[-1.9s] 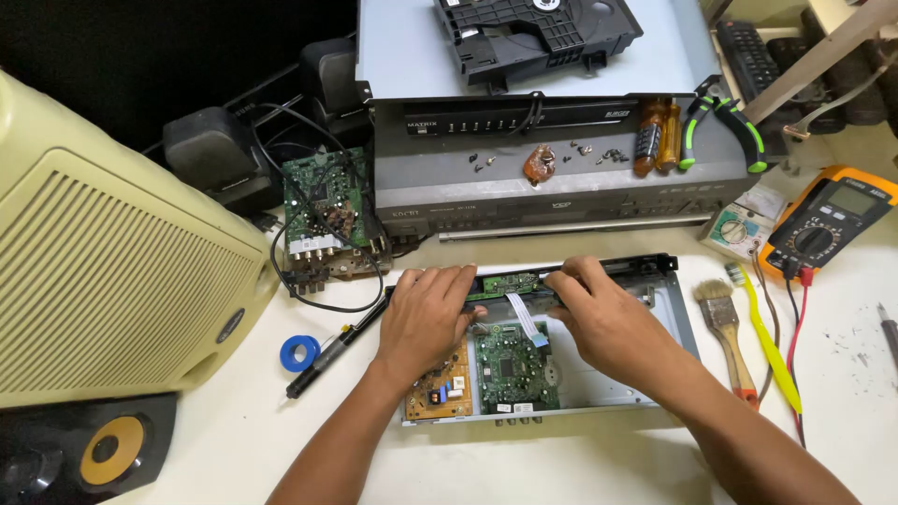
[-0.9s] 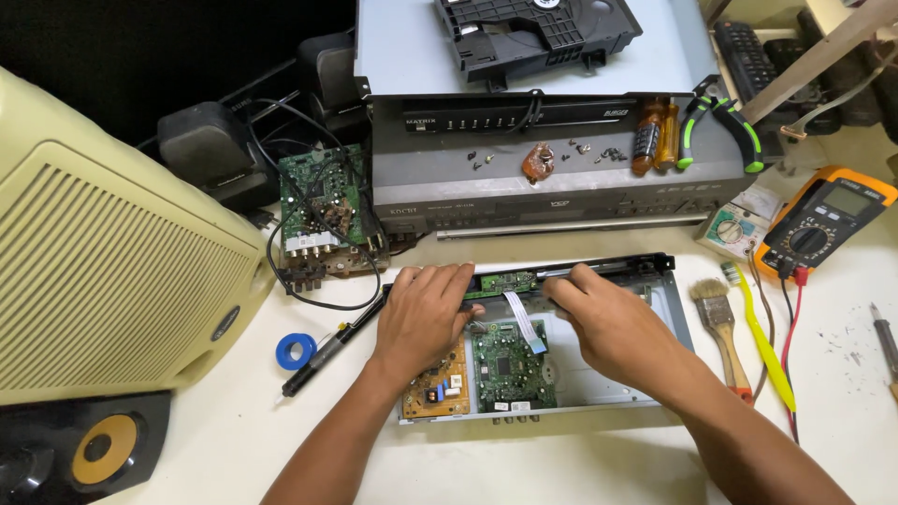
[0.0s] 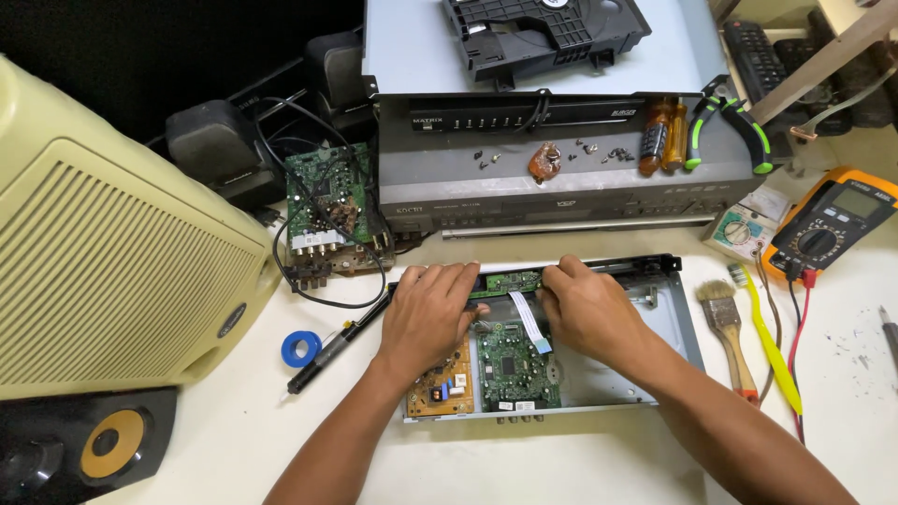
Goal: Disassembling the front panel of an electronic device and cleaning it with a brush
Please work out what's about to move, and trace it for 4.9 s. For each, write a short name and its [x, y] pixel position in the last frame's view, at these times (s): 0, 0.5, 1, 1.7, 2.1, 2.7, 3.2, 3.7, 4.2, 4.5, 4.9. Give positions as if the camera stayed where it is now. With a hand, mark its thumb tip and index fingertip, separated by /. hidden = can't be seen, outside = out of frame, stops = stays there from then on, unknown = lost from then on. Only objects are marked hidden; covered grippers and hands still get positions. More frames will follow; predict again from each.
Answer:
long black plastic front panel: [540, 275] [535, 275] [543, 278] [544, 277] [539, 279] [550, 270] [557, 272] [569, 271] [570, 270] [574, 269] [582, 271]
narrow circuit board with ribbon cable: [494, 283] [493, 283] [492, 286] [484, 287] [473, 284] [456, 280] [452, 282] [438, 282] [413, 285] stops
stubby black-handled screwdriver: hidden hidden hidden [625, 251] [575, 259] [478, 275] [469, 274] [449, 278] hidden hidden hidden
left hand: [485, 308]/[477, 266] [484, 308]/[476, 266] [482, 311]/[476, 267] [462, 310]/[452, 262] [435, 306]/[426, 259] [439, 296]/[403, 258] [444, 298]/[408, 261] [446, 299]/[408, 265] [439, 291]/[411, 265] [446, 301]/[408, 267] [441, 296]/[408, 265]
right hand: [546, 294]/[549, 288] [542, 286]/[551, 296] [518, 162]/[521, 164] [615, 260]/[605, 233] [559, 273]/[565, 243] [469, 289]/[471, 258] [461, 282]/[460, 252] [450, 289]/[444, 264] [442, 294]/[433, 300] [428, 285]/[438, 252] [418, 306]/[429, 253]

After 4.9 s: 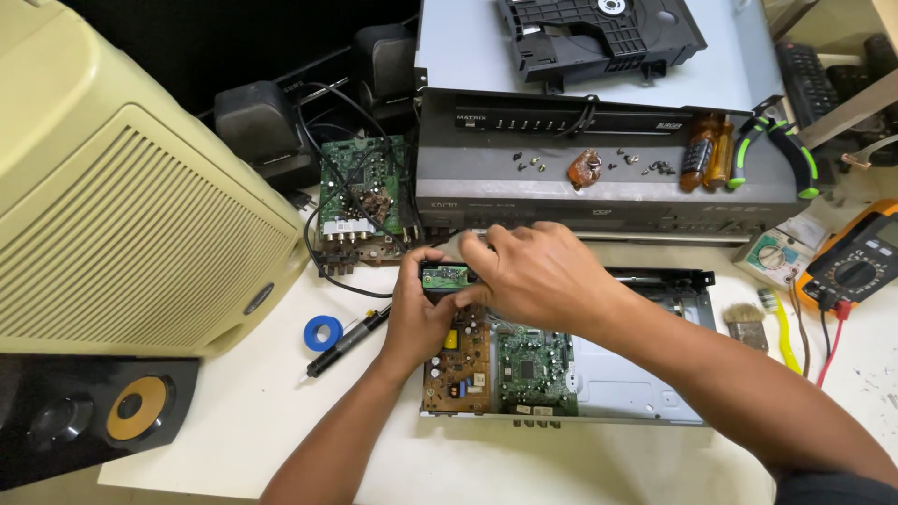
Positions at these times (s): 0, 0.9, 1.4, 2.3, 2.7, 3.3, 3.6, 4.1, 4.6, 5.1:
long black plastic front panel: [617, 279] [615, 277] [610, 279] [608, 276] [644, 278] [573, 276] [575, 277] [617, 279] [583, 278] [582, 278]
narrow circuit board with ribbon cable: [449, 278] [443, 277] [440, 278] [443, 276] [490, 279] [497, 277] [497, 277] [462, 278] [439, 282] [435, 279]
stubby black-handled screwdriver: hidden hidden hidden hidden [501, 239] [605, 158] [611, 170] [491, 266] [449, 264] [449, 263]
small metal screw: hidden hidden hidden hidden [464, 262] [552, 126] [567, 151] hidden hidden hidden
right hand: [455, 299]/[468, 247] [475, 271]/[471, 258] [470, 280]/[457, 270] [464, 269]/[465, 238] [500, 248]/[483, 229] [612, 172]/[635, 160] [621, 184]/[590, 153] [488, 277]/[473, 246] [443, 275]/[436, 243] [441, 275]/[434, 240]

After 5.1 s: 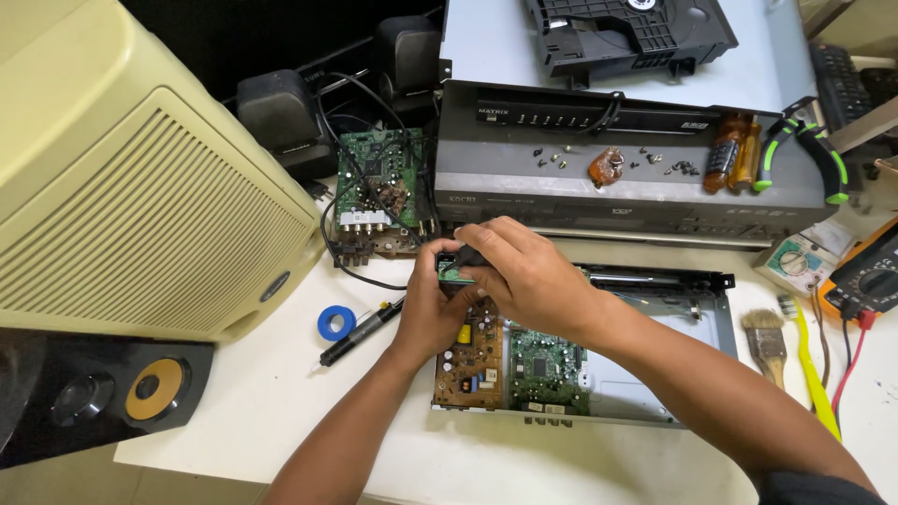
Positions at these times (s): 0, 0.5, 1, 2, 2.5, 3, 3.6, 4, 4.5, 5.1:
long black plastic front panel: [600, 278] [603, 274] [600, 276] [607, 277] [602, 275] [600, 273] [619, 274] [626, 273] [615, 275] [605, 275]
right hand: [460, 269]/[454, 233] [447, 275]/[437, 233] [441, 268]/[437, 269] [441, 281]/[458, 229] [441, 283]/[465, 242] [445, 272]/[460, 258] [466, 271]/[461, 254] [462, 268]/[463, 252] [470, 277]/[448, 255] [435, 290]/[436, 253]

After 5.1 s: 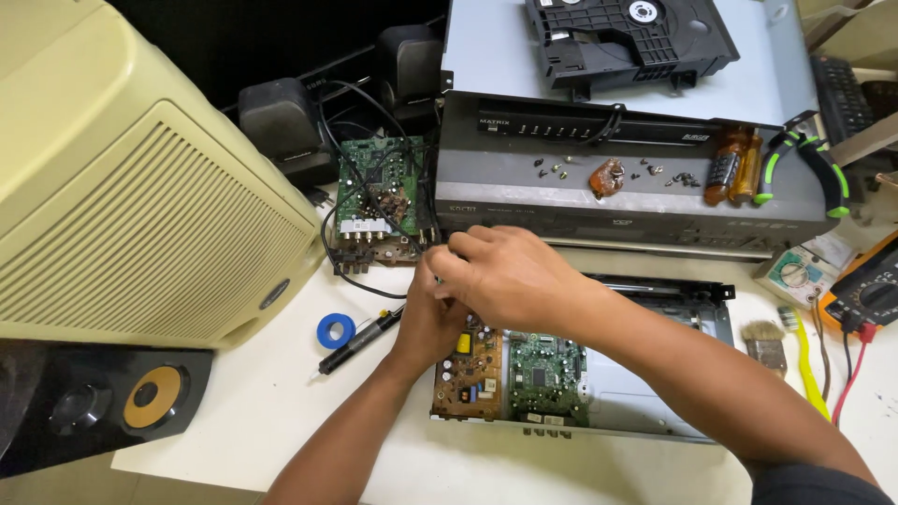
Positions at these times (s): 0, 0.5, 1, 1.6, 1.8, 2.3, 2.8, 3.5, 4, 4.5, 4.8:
long black plastic front panel: [606, 285] [628, 288] [610, 285] [651, 288] [662, 289] [593, 286] stops
narrow circuit board with ribbon cable: [447, 280] [444, 280] [461, 280] [480, 280] [477, 279] [571, 281] stops
left hand: [474, 288]/[454, 249] [480, 289]/[456, 248] [481, 291]/[458, 248] [491, 298]/[456, 248] [492, 300]/[453, 244] [479, 293]/[444, 233] [476, 292]/[447, 234] stops
right hand: [435, 300]/[437, 262] [449, 282]/[439, 261] [444, 288]/[454, 259] [489, 262]/[480, 236] [502, 266]/[466, 246] [446, 275]/[454, 276] stops

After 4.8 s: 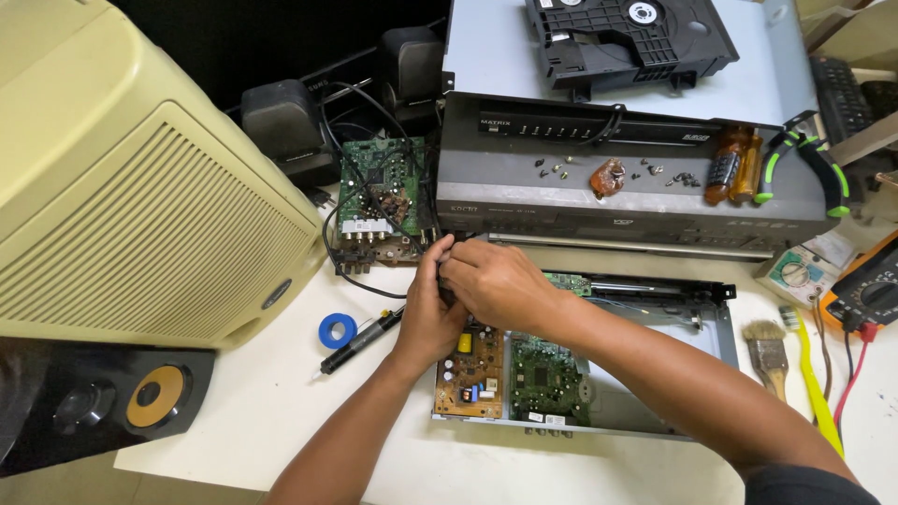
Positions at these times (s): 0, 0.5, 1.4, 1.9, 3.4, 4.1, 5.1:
long black plastic front panel: [595, 286] [597, 288] [598, 288] [619, 287] [596, 287] [587, 286] [546, 287]
narrow circuit board with ribbon cable: [565, 282] [568, 283] [570, 283] [477, 280] [523, 281] [521, 282] [541, 266]
stubby black-handled screwdriver: hidden hidden hidden hidden [637, 361] [667, 369] [667, 369]
left hand: [470, 292]/[449, 236] [474, 294]/[452, 234] [474, 296]/[451, 236] [495, 301]/[458, 241] [490, 292]/[456, 240] [494, 298]/[455, 241] [495, 303]/[457, 246]
right hand: [448, 275]/[452, 274] [450, 274]/[451, 277] [452, 273]/[453, 273] [491, 249]/[486, 253] [649, 376]/[630, 354] [600, 290]/[599, 290] [559, 278]/[557, 278]

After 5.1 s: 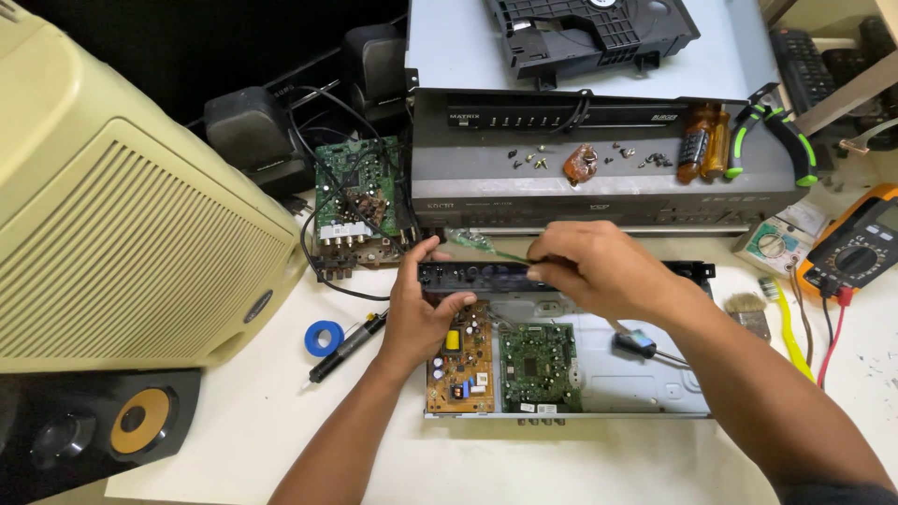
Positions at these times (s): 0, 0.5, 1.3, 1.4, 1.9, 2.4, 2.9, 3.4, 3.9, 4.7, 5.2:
long black plastic front panel: [528, 278] [565, 278] [567, 279] [567, 279] [566, 278] [568, 277] [568, 277] [568, 277] [563, 275] [708, 222] [678, 192]
narrow circuit board with ribbon cable: [516, 258] [682, 190] [703, 190] [703, 189] [716, 201] [851, 270] [525, 367] [490, 390] [504, 388] stops
left hand: [477, 298]/[436, 243] [474, 293]/[446, 259] [475, 295]/[446, 256] [475, 295]/[445, 256] [474, 294]/[445, 257] [473, 293]/[443, 256] [473, 294]/[444, 256] [474, 293]/[443, 255] [469, 300]/[444, 267] [509, 270]/[508, 227] [570, 260]/[584, 199]
right hand: [538, 268]/[535, 268] [667, 218]/[659, 209] [698, 199]/[681, 198] [699, 199]/[682, 197] [714, 206]/[695, 205] [845, 277]/[816, 270] [555, 379]/[560, 376] [521, 387]/[516, 384] [691, 338]/[698, 317] outside [754, 232]/[881, 91]

